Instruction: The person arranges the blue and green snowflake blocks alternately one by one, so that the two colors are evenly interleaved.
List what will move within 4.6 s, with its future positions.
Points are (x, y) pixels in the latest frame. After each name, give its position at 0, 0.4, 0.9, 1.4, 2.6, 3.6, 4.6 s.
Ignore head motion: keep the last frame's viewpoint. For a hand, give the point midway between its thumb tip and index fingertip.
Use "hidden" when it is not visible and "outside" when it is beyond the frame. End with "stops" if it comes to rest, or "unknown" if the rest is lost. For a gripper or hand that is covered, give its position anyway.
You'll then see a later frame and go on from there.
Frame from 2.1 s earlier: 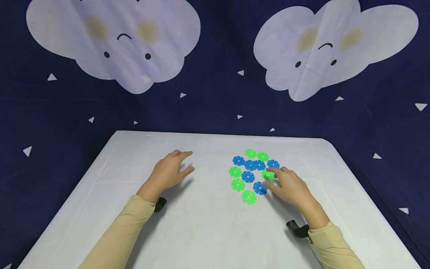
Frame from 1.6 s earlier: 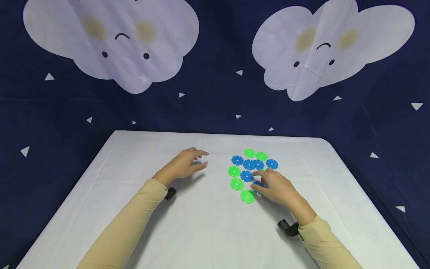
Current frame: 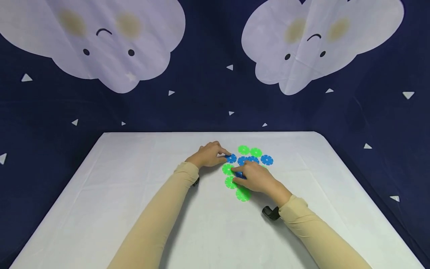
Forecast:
blue snowflake block: (231, 158) (226, 158) (225, 159) (225, 159) (217, 161) (214, 163) (149, 159)
left hand: (229, 158) (224, 158) (227, 158) (226, 159) (220, 162) (218, 165) (154, 160)

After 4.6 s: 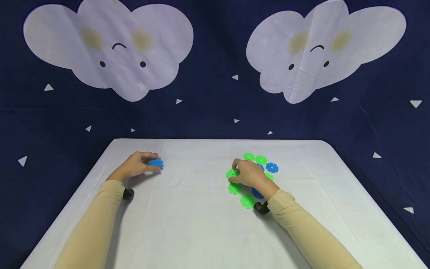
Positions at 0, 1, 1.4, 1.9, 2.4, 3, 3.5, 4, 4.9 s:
green snowflake block: (232, 175) (231, 175) (232, 176) (227, 173) (201, 165) (177, 165) (170, 167) (166, 166) (165, 166)
left hand: (161, 164) (155, 170) stops
right hand: (232, 176) (231, 178) (232, 179) (228, 174) (201, 166) (177, 166) (171, 168) (167, 167) (166, 167)

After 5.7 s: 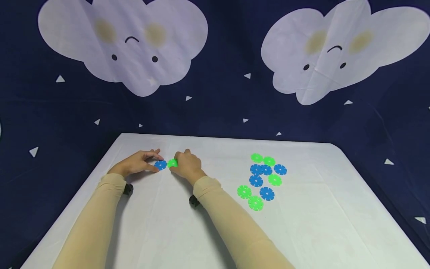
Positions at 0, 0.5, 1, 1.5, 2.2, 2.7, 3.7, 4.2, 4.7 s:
left hand: (161, 167) (163, 165) (172, 157) (179, 163) stops
right hand: (173, 164) (174, 163) (196, 156) (230, 154) (255, 167) (256, 171) stops

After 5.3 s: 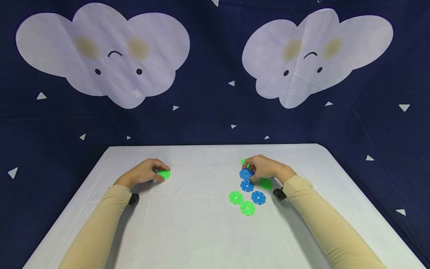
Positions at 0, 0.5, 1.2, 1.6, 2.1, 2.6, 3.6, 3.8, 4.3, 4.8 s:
blue snowflake block: (246, 174) (240, 173) (209, 172) (194, 175) (185, 175) (178, 175) stops
right hand: (247, 176) (242, 174) (210, 174) (195, 177) (186, 177) (179, 177) stops

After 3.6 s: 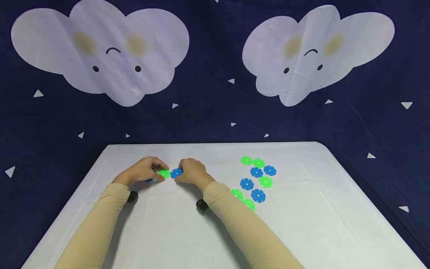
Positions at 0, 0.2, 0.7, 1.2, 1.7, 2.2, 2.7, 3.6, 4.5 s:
left hand: (167, 175) (167, 175) (167, 175) (168, 175) (177, 166) (184, 171) (183, 173) stops
right hand: (178, 176) (178, 176) (178, 176) (178, 175) (190, 170) (209, 175) (232, 187) (236, 198) (236, 197)

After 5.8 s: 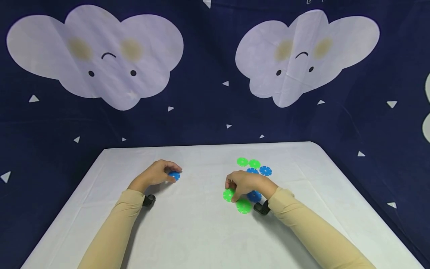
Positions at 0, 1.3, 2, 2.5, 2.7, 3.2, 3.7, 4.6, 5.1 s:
green snowflake block: (229, 195) (230, 194) (218, 188) (204, 178) (200, 176) (191, 175) (187, 175) stops
right hand: (231, 197) (231, 198) (219, 191) (204, 181) (200, 179) (190, 176) (187, 177) stops

